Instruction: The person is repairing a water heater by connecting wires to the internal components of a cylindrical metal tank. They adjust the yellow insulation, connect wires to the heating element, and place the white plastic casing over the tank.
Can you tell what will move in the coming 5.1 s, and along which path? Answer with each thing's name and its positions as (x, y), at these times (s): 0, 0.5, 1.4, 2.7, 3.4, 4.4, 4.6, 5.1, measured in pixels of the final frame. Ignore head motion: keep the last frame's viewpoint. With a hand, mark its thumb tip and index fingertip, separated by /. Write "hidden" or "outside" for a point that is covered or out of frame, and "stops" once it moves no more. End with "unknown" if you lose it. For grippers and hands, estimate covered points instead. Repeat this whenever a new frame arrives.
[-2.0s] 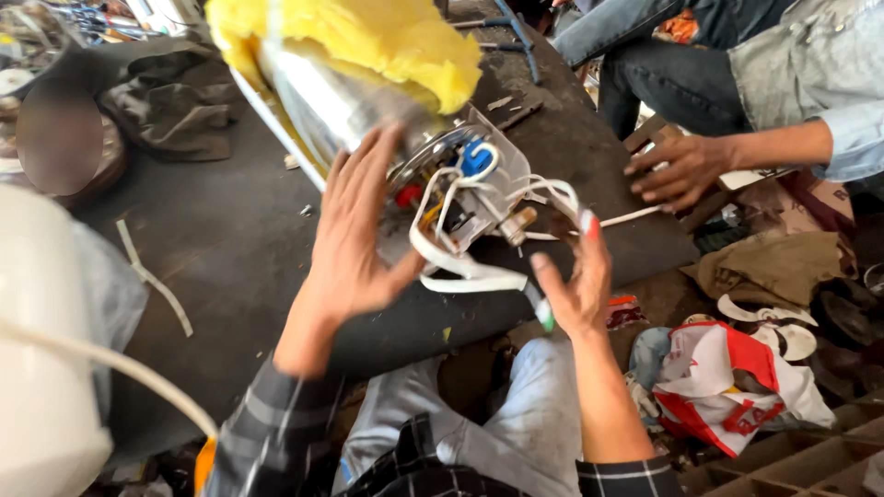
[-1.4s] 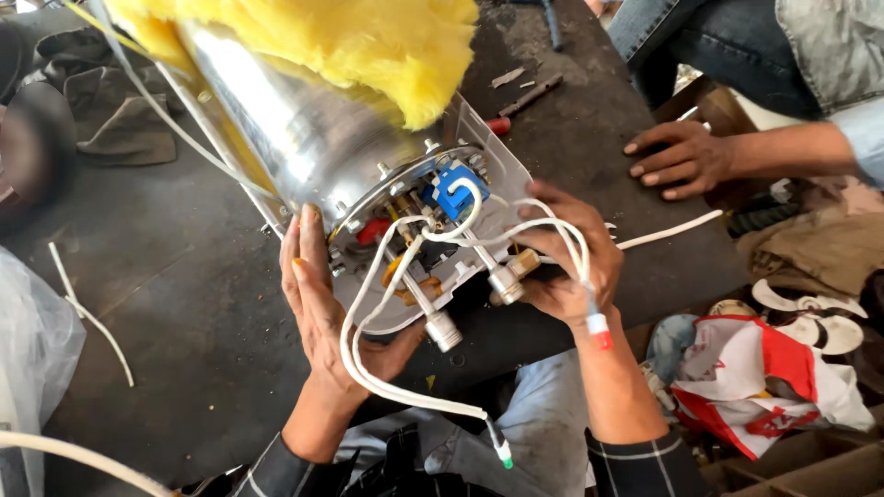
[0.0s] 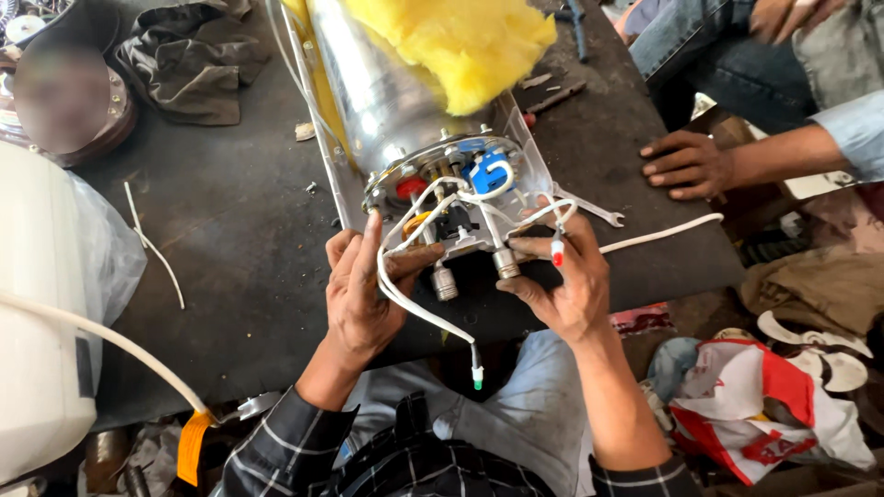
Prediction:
steel water heater tank in white base: (412, 117) (412, 107) (654, 188) stops
yellow insulation wool: (449, 41) (446, 20) (538, 48) stops
white wire with green indicator lamp: (431, 318) (431, 318) (469, 268) outside outside hidden hidden (624, 76)
white wire with red indicator lamp: (564, 218) (564, 218) (602, 196) (665, 56) (659, 36) (715, 115) (749, 151) (793, 253)
left hand: (421, 254)/(372, 208) (443, 280)/(393, 238) (470, 236)/(411, 170) outside/(591, 38) outside (584, 5)/(638, 78) (585, 28)/(663, 89) (581, 72)/(667, 99)
right hand: (495, 283)/(518, 236) (494, 265)/(521, 221) (563, 200)/(593, 158) (601, 53)/(575, 55) (610, 51)/(572, 64) (756, 103)/(687, 121) (790, 144)/(723, 155) (826, 264)/(759, 216)

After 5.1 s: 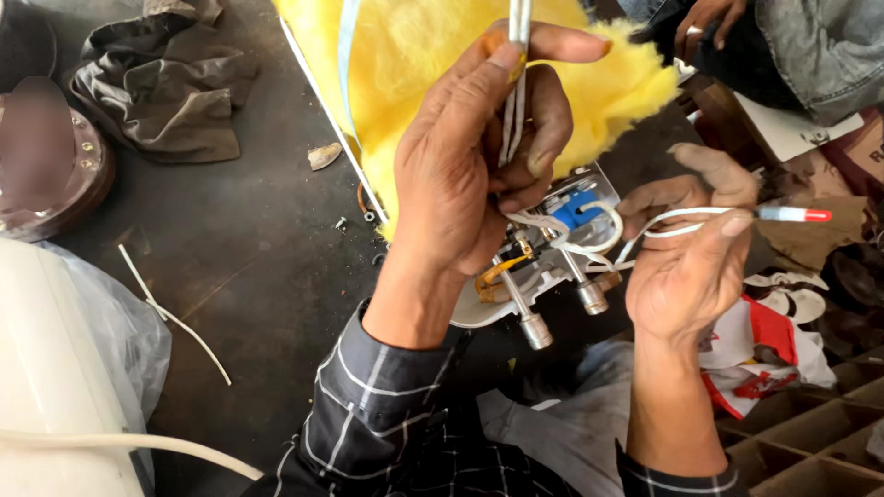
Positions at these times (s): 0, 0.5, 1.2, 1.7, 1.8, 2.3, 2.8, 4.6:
white wire with green indicator lamp: (518, 41) outside outside outside outside (591, 11) (605, 18) (314, 453)
white wire with red indicator lamp: (718, 214) (720, 83) (644, 139) (636, 72) (626, 69) (663, 104) (677, 96) (420, 373)
light grey metal strap: (345, 55) (345, 55) (345, 55) (345, 55) (345, 55) (345, 55) (345, 55) outside
left hand: (492, 32)/(586, 57) outside/(598, 9) outside (537, 5)/(577, 35) (540, 8)/(579, 46) (546, 38)/(583, 68) (579, 57)/(596, 76) (395, 110)/(396, 112)
right hand: (746, 213)/(684, 169) (730, 85)/(656, 164) (636, 159)/(630, 135) (616, 87)/(606, 75) (610, 86)/(597, 75) (653, 89)/(640, 55) (709, 41)/(654, 33) unknown

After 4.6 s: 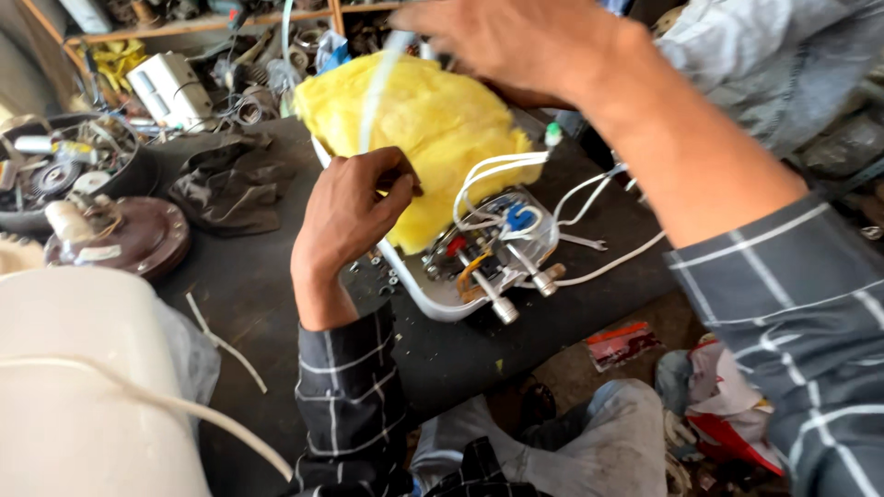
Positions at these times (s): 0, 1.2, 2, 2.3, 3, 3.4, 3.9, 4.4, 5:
steel water heater tank in white base: (470, 221) (470, 221) (470, 221) (392, 296) (363, 456) stops
yellow insulation wool: (414, 131) (414, 131) (414, 131) (347, 194) (341, 322) (328, 330) (321, 346) (319, 348) (305, 364)
light grey metal strap: (377, 86) (429, 123) (407, 131) (351, 212) hidden hidden hidden hidden hidden
left hand: (407, 178)/(408, 181) (396, 169)/(395, 167) (362, 175)/(367, 172) (258, 262)/(260, 221) (388, 388)/(406, 361) (380, 401)/(394, 367) (380, 411)/(385, 381) (380, 414)/(385, 380) (372, 421)/(374, 391)

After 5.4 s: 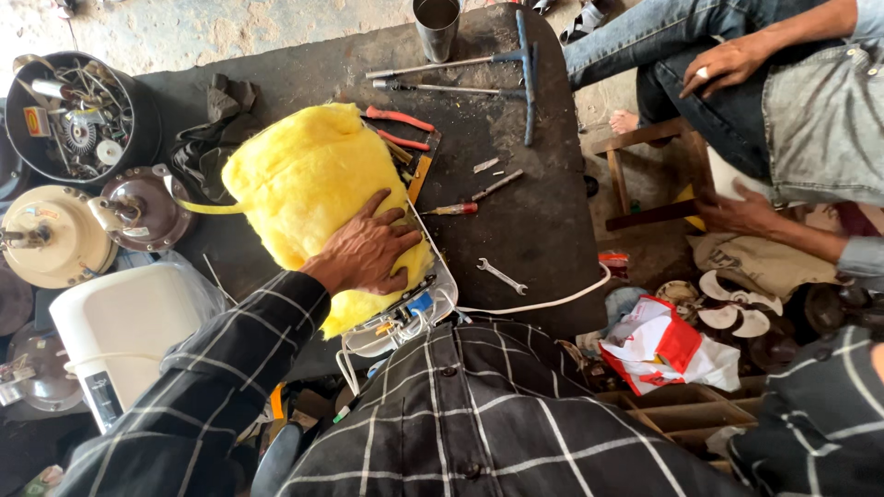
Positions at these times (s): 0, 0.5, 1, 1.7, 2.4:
yellow insulation wool: (318, 200) (320, 194) (313, 203) (279, 195) (279, 195)
small red-handled screwdriver: (454, 210) (454, 210) (403, 217) (356, 234) (365, 230)
left hand: (402, 275)/(410, 238) (401, 270)/(411, 228) (401, 269)/(407, 227) (320, 269)/(301, 240) (289, 275)/(262, 263)
right hand: (695, 139)/(700, 122) (468, 222)/(461, 200) (430, 254)/(422, 229) (413, 243)/(397, 219) (418, 237)/(406, 210)

